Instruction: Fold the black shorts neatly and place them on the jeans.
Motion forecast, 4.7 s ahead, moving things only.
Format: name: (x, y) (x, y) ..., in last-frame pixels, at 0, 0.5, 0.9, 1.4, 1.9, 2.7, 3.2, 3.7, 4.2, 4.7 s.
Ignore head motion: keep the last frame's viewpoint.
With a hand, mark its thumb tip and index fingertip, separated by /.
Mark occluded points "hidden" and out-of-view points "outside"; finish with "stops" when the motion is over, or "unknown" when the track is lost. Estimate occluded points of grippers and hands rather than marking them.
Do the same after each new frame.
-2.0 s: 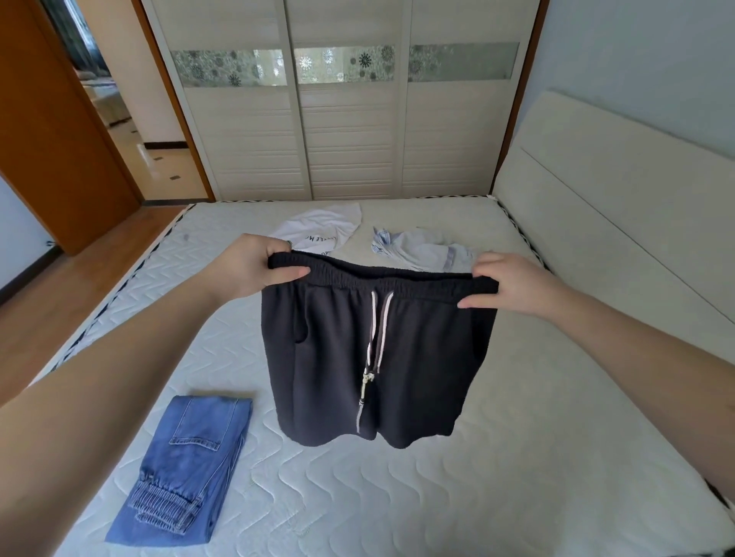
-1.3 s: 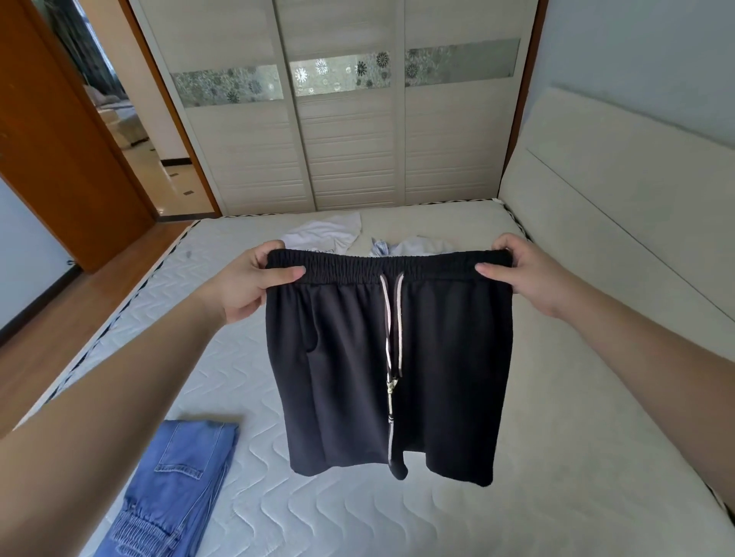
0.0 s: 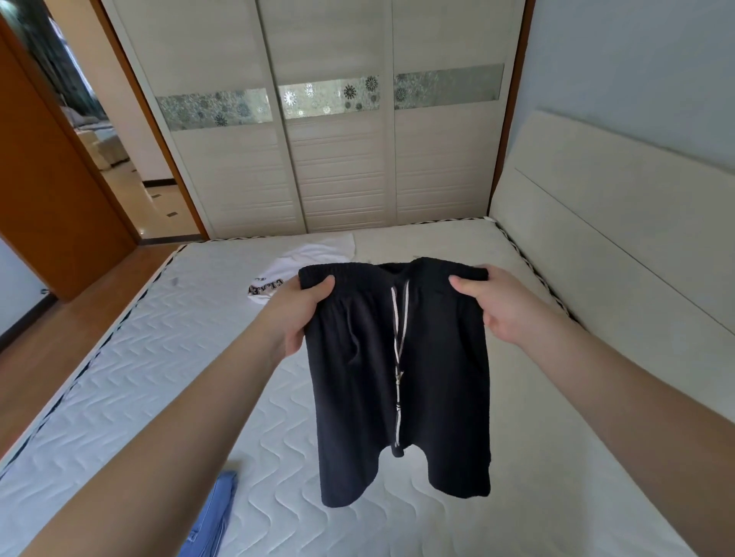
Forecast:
black drawstring shorts: (399, 373) (388, 371) (387, 364) (389, 376) (371, 389) (368, 387) (353, 410) (407, 349) (433, 329) (450, 337)
left hand: (333, 276)/(337, 274) (361, 279)/(367, 286) (363, 274)/(373, 281) (358, 304)/(363, 283) (335, 308)/(350, 292) (363, 355)/(360, 302) (365, 354)/(361, 333) (406, 309)/(400, 291) (428, 267)/(441, 241) (377, 299)/(377, 275)
right hand: (446, 279)/(445, 275) (398, 290)/(389, 284) (404, 286)/(373, 281) (423, 291)/(384, 292) (397, 306)/(392, 293) (352, 320)/(361, 312) (389, 344)/(394, 329) (483, 373)/(477, 382) (511, 350)/(472, 358) (540, 321)/(528, 310)

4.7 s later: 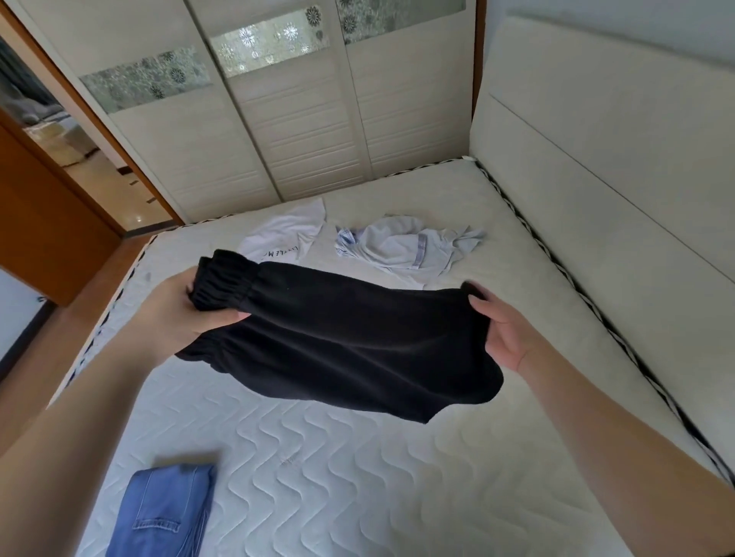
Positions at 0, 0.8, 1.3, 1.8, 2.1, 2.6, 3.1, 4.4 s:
black drawstring shorts: (350, 339) (367, 431) outside outside outside (305, 521) (301, 498) (340, 489)
left hand: (246, 315)/(240, 287) (261, 468)/(257, 447) outside outside outside outside (214, 545)/(214, 529) (346, 437)/(343, 418)
right hand: (465, 301)/(458, 286) (461, 356)/(452, 346) (447, 484)/(437, 472) (436, 482)/(422, 480) (393, 465)/(378, 464) (334, 433)/(324, 432) (332, 430)/(330, 421) (401, 420)/(402, 410)

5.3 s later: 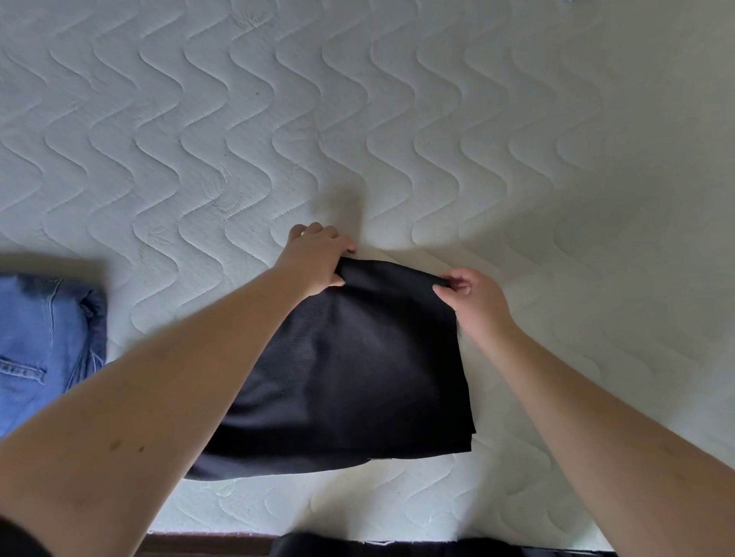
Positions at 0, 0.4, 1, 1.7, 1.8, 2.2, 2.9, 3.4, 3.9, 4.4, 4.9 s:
black drawstring shorts: (333, 373) (334, 377) (332, 375) (325, 370) (326, 372) (327, 367) (320, 371) (304, 408) (290, 403) (289, 411) (288, 402)
left hand: (347, 277)/(352, 247) (373, 262)/(362, 259) (364, 252)/(362, 254) (348, 291)/(351, 258) (343, 281)/(346, 257) (350, 257)/(343, 234) (326, 266)/(321, 257) (334, 358)/(338, 342) (327, 416)/(345, 389) (316, 376)/(324, 361) (305, 377)/(280, 342)
right hand: (434, 286)/(436, 278) (442, 311)/(425, 314) (441, 276)/(448, 273) (454, 265)/(456, 258) (424, 282)/(441, 278) (456, 258)/(473, 246) (434, 271)/(428, 258) (465, 337)/(441, 326) (471, 380)/(446, 359) (405, 377)/(401, 343) (355, 379)/(352, 340)

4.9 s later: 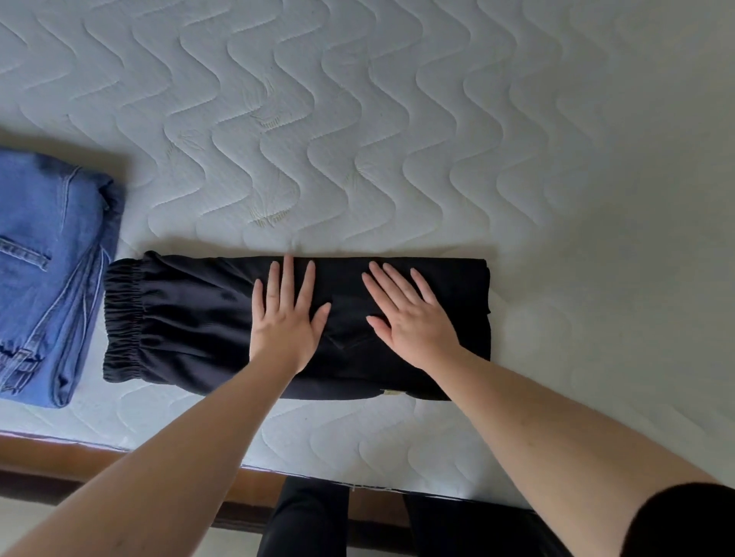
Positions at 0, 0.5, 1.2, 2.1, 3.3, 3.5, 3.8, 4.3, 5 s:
black drawstring shorts: (304, 326) (304, 326) (304, 324) (413, 327) (389, 318) (377, 323) (348, 316) (326, 310) (314, 310)
left hand: (323, 304)/(302, 265) (369, 316)/(357, 272) (383, 362)/(378, 315) (506, 366)/(495, 313) (428, 320)/(449, 301) (343, 295)/(370, 289) (269, 267)/(269, 230) (284, 303)/(295, 275) (194, 273)/(221, 275)
right hand: (374, 313)/(375, 274) (431, 283)/(451, 248) (456, 297)/(476, 313) (573, 304)/(580, 318) (501, 295)/(494, 263) (436, 285)/(428, 253) (369, 267)/(364, 243) (296, 273)/(297, 248) (232, 291)/(230, 261)

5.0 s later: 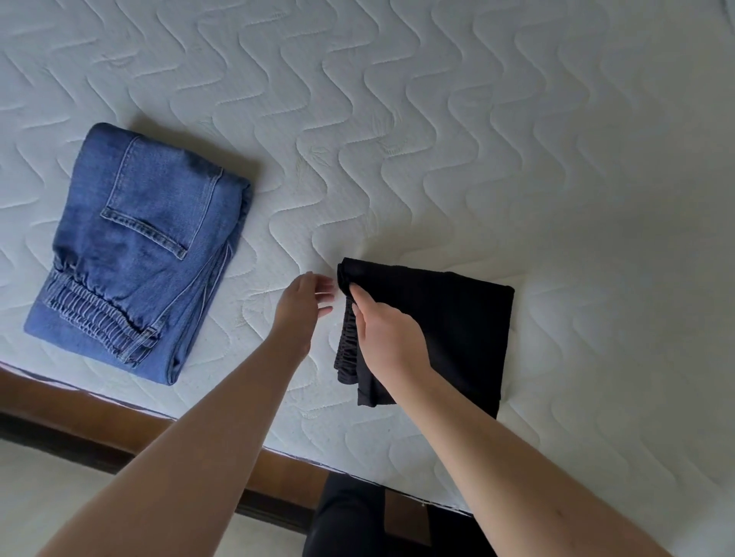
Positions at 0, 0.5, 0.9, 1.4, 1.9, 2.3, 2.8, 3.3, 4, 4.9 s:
black drawstring shorts: (427, 333) (415, 342) (429, 340) (483, 276) (456, 322) (449, 320) (448, 320) (445, 327) (501, 442) hidden
left hand: (312, 281)/(334, 285) (383, 298)/(363, 278) (387, 310)/(379, 284) (388, 297)/(416, 272) (389, 350)/(384, 324) (415, 311)/(359, 309) (410, 310)/(373, 314) (410, 320)/(380, 309) (400, 388)/(365, 333) unknown
right hand: (356, 305)/(354, 276) (485, 300)/(523, 288) (499, 304)/(504, 299) (581, 319)/(589, 298) (536, 364)/(542, 339) (437, 335)/(450, 299) (508, 323)/(535, 293) (501, 312)/(509, 300) (624, 426)/(648, 373) unknown

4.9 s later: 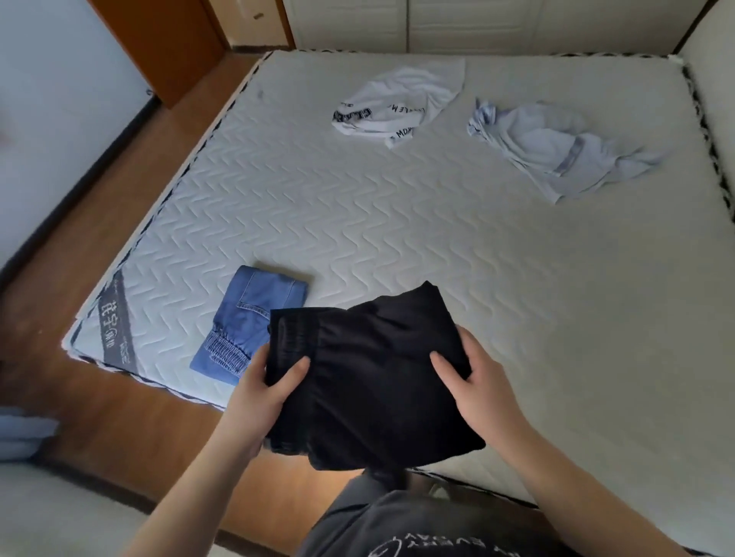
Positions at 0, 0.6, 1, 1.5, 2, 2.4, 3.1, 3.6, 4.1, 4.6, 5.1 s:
black drawstring shorts: (373, 381) (250, 444) (63, 489) outside outside (6, 302) (14, 274) (49, 309) (133, 321) (206, 321) (236, 322)
left hand: (309, 359)/(300, 343) (173, 469)/(163, 441) outside outside outside outside outside/(15, 230) (53, 273)/(81, 255) (135, 281)/(166, 264) (220, 285)/(242, 275) (254, 300)/(278, 286)
right hand: (433, 353)/(438, 325) (298, 385)/(295, 353) (130, 411)/(119, 389) (23, 400)/(9, 384) (27, 313)/(50, 295) (57, 269)/(69, 254) (51, 282)/(61, 271) (56, 339)/(83, 335) (129, 362)/(152, 366) (189, 352)/(199, 360) (236, 349)/(248, 367)

